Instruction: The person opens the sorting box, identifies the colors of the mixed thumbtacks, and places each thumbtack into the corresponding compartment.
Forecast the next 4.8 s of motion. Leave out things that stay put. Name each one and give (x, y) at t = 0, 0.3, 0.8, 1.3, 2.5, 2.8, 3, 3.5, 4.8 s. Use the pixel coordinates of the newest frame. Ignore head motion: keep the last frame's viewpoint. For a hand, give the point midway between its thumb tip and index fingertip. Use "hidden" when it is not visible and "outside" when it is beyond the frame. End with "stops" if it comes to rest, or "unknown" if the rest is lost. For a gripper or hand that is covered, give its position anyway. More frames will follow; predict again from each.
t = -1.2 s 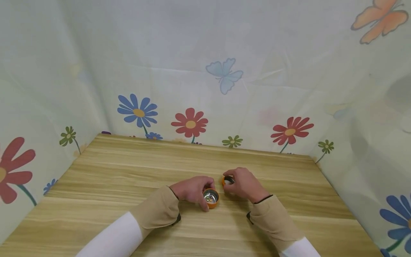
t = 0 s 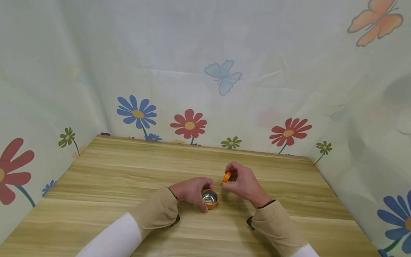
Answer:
round orange tin lid: (227, 177) (222, 179) (221, 177) (220, 176) (214, 187) (212, 192) (212, 193) stops
right hand: (227, 177) (225, 180) (225, 180) (224, 177) (216, 188) (215, 193) (214, 195) (212, 197) (212, 200)

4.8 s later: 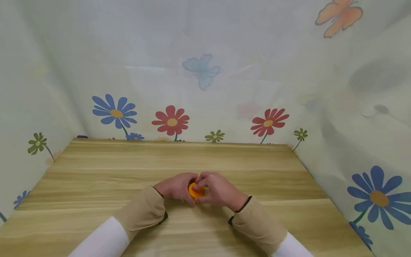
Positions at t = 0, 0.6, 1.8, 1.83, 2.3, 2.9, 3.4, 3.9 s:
left hand: (201, 195) (200, 195) (200, 195) (200, 195) (201, 195) (201, 195) (198, 188) (190, 178)

